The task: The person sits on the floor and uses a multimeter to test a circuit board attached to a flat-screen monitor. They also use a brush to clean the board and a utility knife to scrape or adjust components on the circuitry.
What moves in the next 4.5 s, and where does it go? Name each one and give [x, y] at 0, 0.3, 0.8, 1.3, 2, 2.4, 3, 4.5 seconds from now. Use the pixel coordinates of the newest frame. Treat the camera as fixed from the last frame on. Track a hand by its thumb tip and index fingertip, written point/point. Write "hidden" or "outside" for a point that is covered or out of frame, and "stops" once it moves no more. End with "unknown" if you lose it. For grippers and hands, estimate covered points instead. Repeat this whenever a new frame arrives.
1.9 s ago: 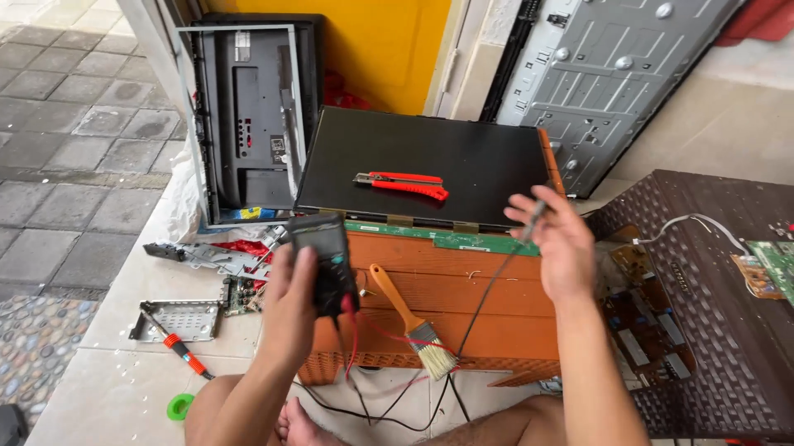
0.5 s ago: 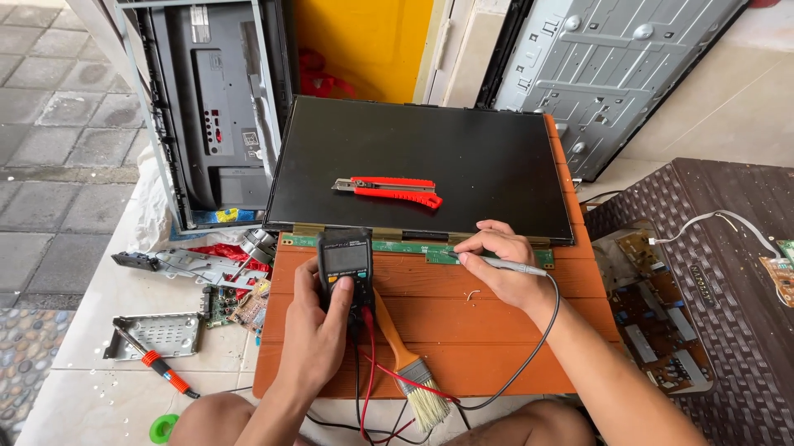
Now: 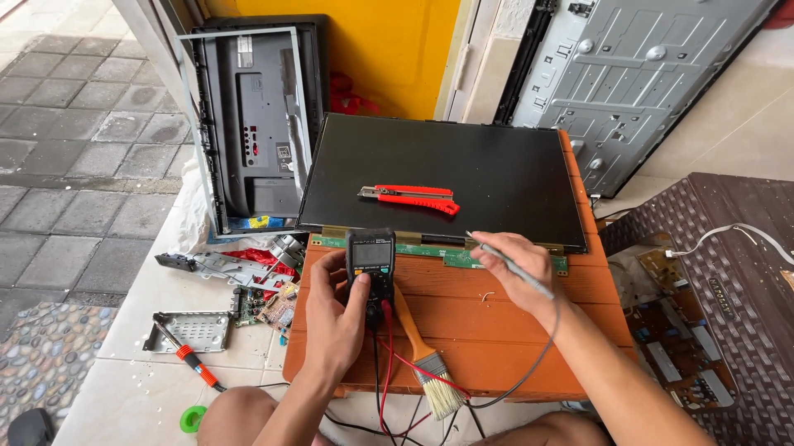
grey test probe: [511, 266] [464, 288] [437, 291] [526, 253] [522, 262] stops
left hand: [363, 276]/[349, 254] [329, 255]/[325, 229] [343, 263]/[349, 249] [360, 268]/[348, 245] [372, 278]/[350, 251] stops
right hand: [479, 258]/[474, 241] [433, 280]/[421, 259] [408, 281]/[399, 256] [493, 243]/[487, 232] [484, 253]/[477, 253] stops

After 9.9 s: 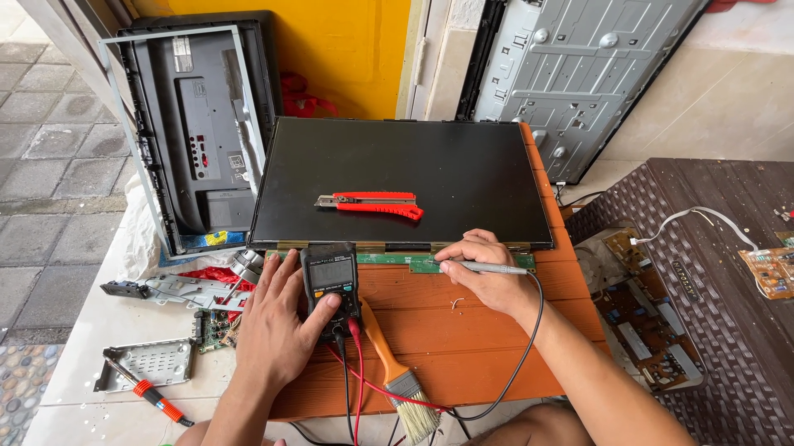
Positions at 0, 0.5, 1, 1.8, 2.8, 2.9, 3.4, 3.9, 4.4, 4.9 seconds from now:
grey test probe: [486, 266] [484, 267] [521, 247] [510, 259] stops
right hand: [442, 263]/[437, 260] [441, 266]/[435, 261] [488, 236]/[475, 226] [468, 260]/[465, 267] [475, 256]/[469, 263] stops

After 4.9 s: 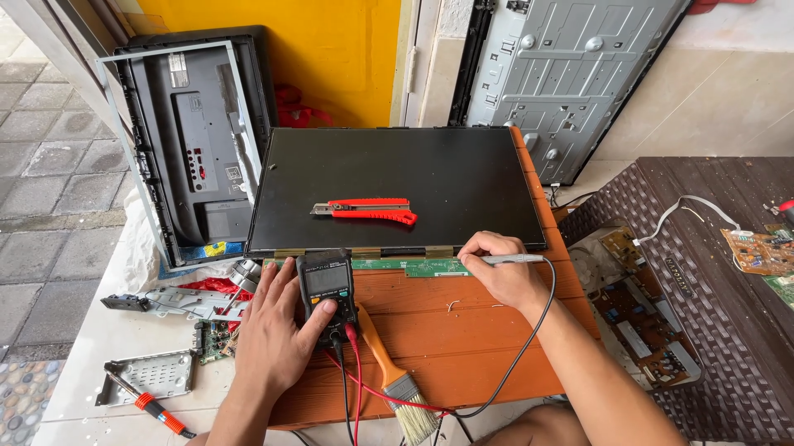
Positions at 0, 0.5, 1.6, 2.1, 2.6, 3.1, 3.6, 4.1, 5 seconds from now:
grey test probe: [504, 259] [504, 258] [489, 269] [498, 254] [489, 232] [496, 227] stops
left hand: [331, 302]/[308, 272] [331, 302]/[307, 271] [333, 304]/[307, 272] [332, 298]/[307, 271] [328, 304]/[304, 280] [327, 302]/[305, 280] [328, 303]/[304, 278] [328, 304]/[303, 279] [330, 303]/[309, 293]
right hand: [466, 256]/[463, 264] [466, 257]/[463, 263] [452, 265]/[450, 271] [453, 260]/[450, 266] [446, 251]/[454, 267] [448, 239]/[453, 260] [448, 242]/[449, 262] stops

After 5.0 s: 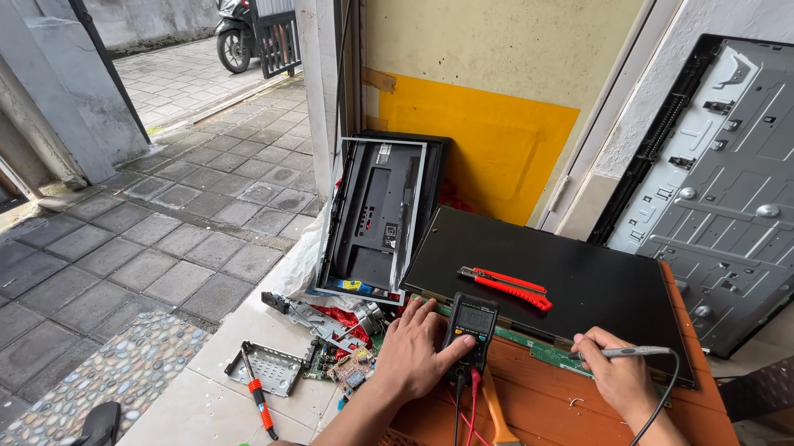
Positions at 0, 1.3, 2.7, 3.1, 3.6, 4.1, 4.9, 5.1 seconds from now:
black digital multimeter: [469, 332] [466, 334] [449, 330] [408, 316] [420, 320] [433, 324] [461, 329] [463, 326]
grey test probe: [625, 352] [612, 362] outside stops
left hand: [472, 339]/[446, 331] [471, 345]/[442, 325] [454, 346]/[430, 322] [407, 324]/[398, 316] unknown
right hand: [580, 339]/[573, 359] [581, 337]/[580, 357] outside outside outside outside outside outside

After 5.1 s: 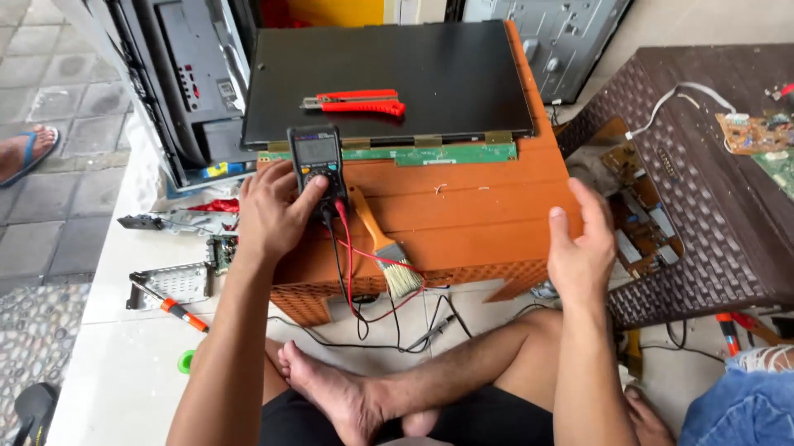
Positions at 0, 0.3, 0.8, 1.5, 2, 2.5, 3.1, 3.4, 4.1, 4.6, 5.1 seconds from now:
black digital multimeter: [318, 167] [321, 170] [312, 172] [312, 172] [318, 173] [315, 175] [314, 173] [318, 174] [323, 174] [280, 175] [264, 175]
red utility knife: [355, 103] [355, 103] [385, 116] [423, 198] stops
paintbrush with orange handle: [383, 244] [383, 244] [383, 244] [381, 249] [431, 139] [362, 115] [393, 116] [472, 95] [467, 123] [364, 117] [311, 118]
left hand: [325, 183]/[308, 193] [329, 183]/[312, 191] [294, 190]/[284, 172] [314, 186]/[290, 175] [320, 187]/[300, 185] [315, 188]/[302, 186] [315, 189]/[300, 189] [329, 193]/[309, 193] [326, 195]/[310, 188] [285, 185]/[282, 172] [266, 187]/[264, 175]
right hand: [549, 210]/[561, 183] [426, 130]/[412, 110] [416, 129]/[408, 104] [365, 244]/[381, 229] [409, 148]/[415, 155] [346, 123]/[343, 127] [385, 119]/[387, 125] [459, 104]/[460, 105] [467, 128]/[464, 125] [356, 129]/[367, 133] [301, 122]/[297, 118]

